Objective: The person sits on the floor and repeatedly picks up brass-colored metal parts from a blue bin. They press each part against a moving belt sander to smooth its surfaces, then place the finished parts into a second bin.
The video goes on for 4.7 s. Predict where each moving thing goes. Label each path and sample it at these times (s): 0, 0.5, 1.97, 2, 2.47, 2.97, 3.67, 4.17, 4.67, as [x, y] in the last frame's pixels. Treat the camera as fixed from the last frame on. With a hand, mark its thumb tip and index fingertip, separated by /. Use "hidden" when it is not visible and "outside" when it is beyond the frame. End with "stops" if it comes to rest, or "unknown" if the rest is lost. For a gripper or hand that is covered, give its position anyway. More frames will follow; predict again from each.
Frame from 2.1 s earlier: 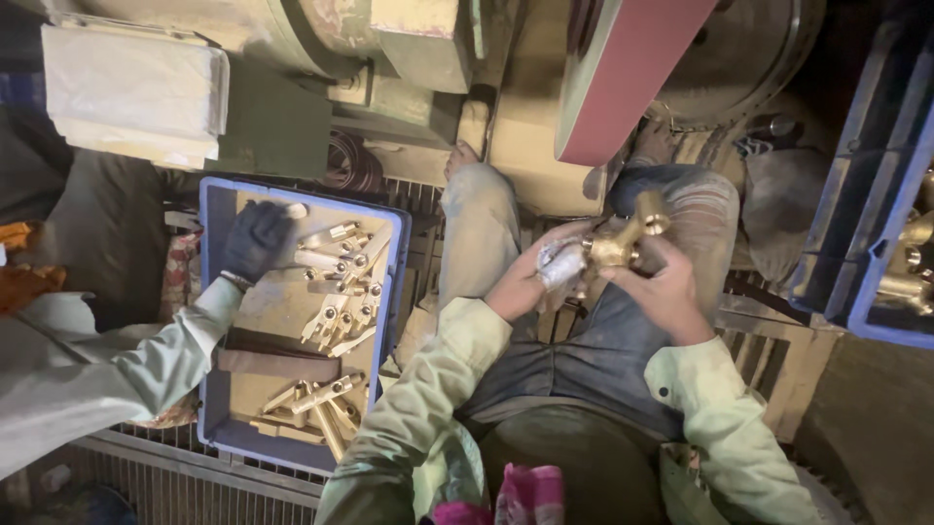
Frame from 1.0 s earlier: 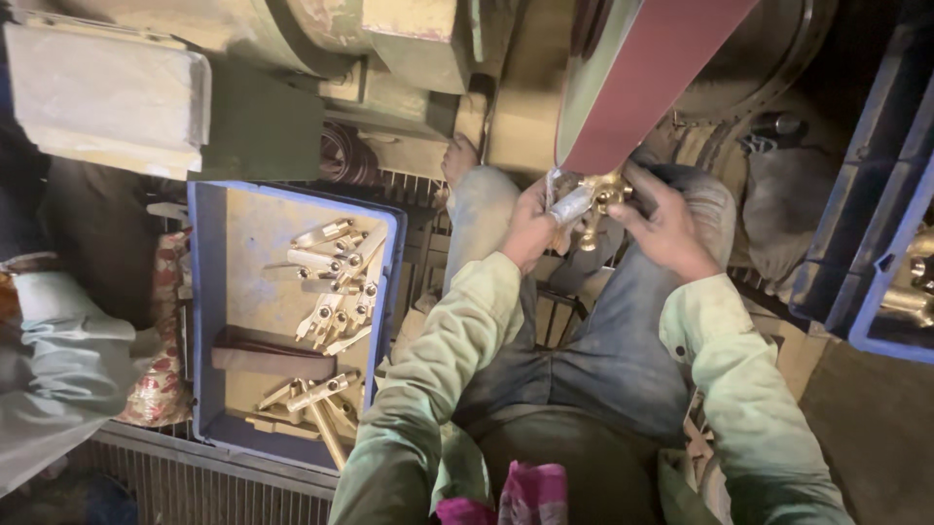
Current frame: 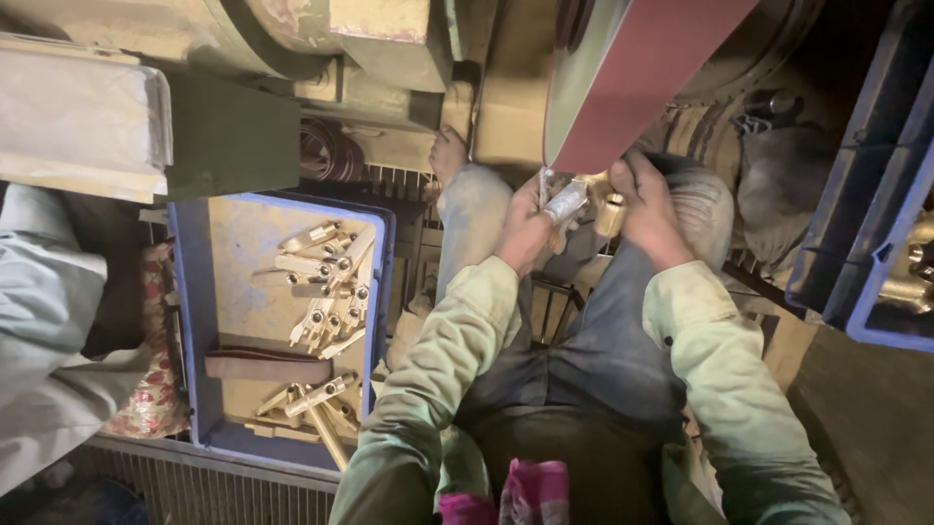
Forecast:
brass faucet body: hidden hidden hidden hidden hidden hidden [782, 342] [607, 294] [612, 192]
small grey cloth pad: [547, 190] [548, 186] [547, 257] [549, 256] [557, 248] [568, 252] [633, 309] [556, 286] [558, 192]
left hand: [577, 195]/[580, 177] [574, 188]/[579, 169] [566, 278]/[560, 245] [566, 277]/[561, 244] [571, 270]/[565, 238] [581, 272]/[578, 244] [629, 343]/[646, 288] [578, 315]/[587, 278] [578, 214]/[580, 193]
right hand: [614, 161]/[607, 153] [615, 149]/[600, 172] outside outside outside outside [882, 324]/[874, 310] [619, 328]/[644, 260] [608, 223]/[628, 174]

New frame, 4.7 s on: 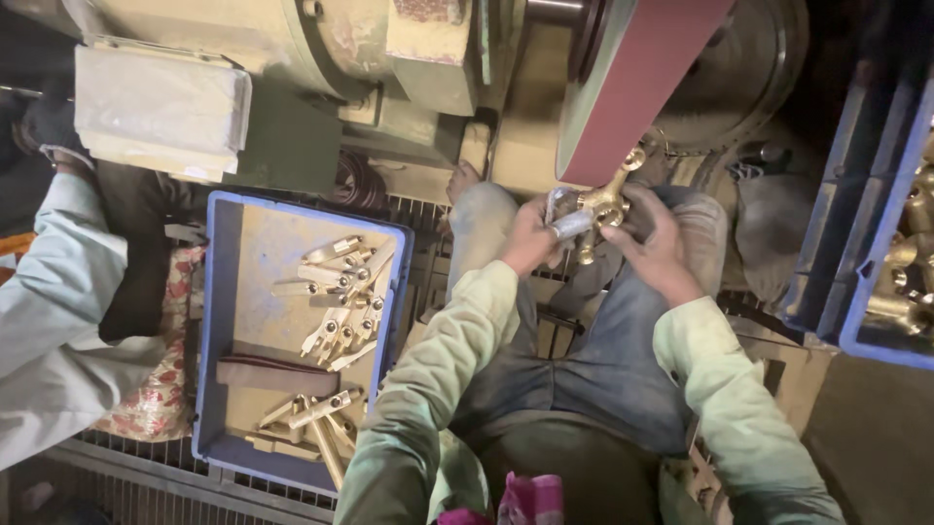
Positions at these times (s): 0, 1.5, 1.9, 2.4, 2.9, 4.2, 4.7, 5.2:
brass faucet body: [607, 204] [598, 202] [599, 209] [661, 305] hidden hidden hidden hidden
small grey cloth pad: [559, 204] [554, 208] [558, 218] [599, 310] [557, 283] [522, 256] [345, 352] [351, 341]
left hand: [576, 223]/[578, 206] [571, 213]/[579, 206] [567, 229]/[578, 221] [618, 336]/[619, 306] [573, 291]/[577, 276] [526, 262]/[528, 240] [359, 325]/[325, 307] [371, 318]/[341, 304]
right hand: [604, 232]/[622, 189] [610, 183]/[601, 191] [613, 190]/[598, 198] [687, 315]/[682, 277] outside [912, 296]/[926, 296] unknown

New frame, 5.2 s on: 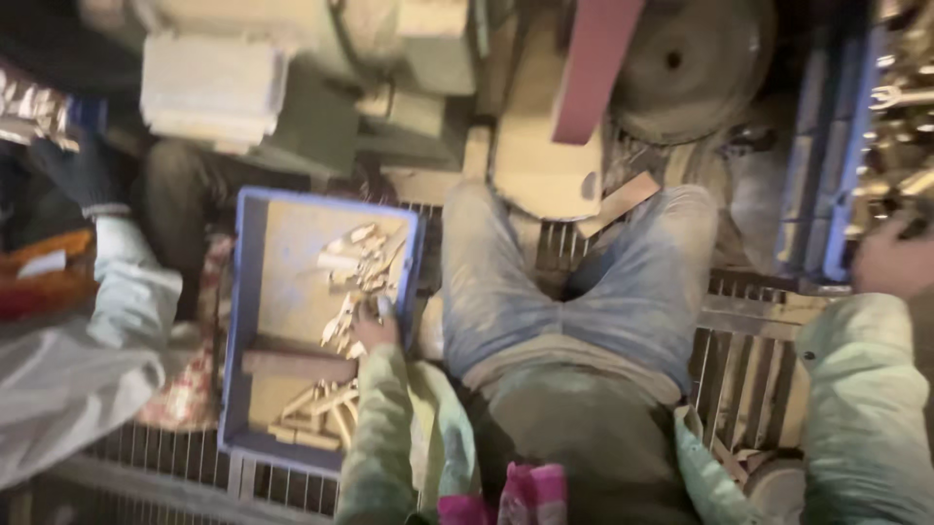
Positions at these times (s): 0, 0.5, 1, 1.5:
left hand: [388, 284]/[360, 275] [503, 265]/[491, 237] [492, 281]/[499, 247] [509, 280]/[508, 249]

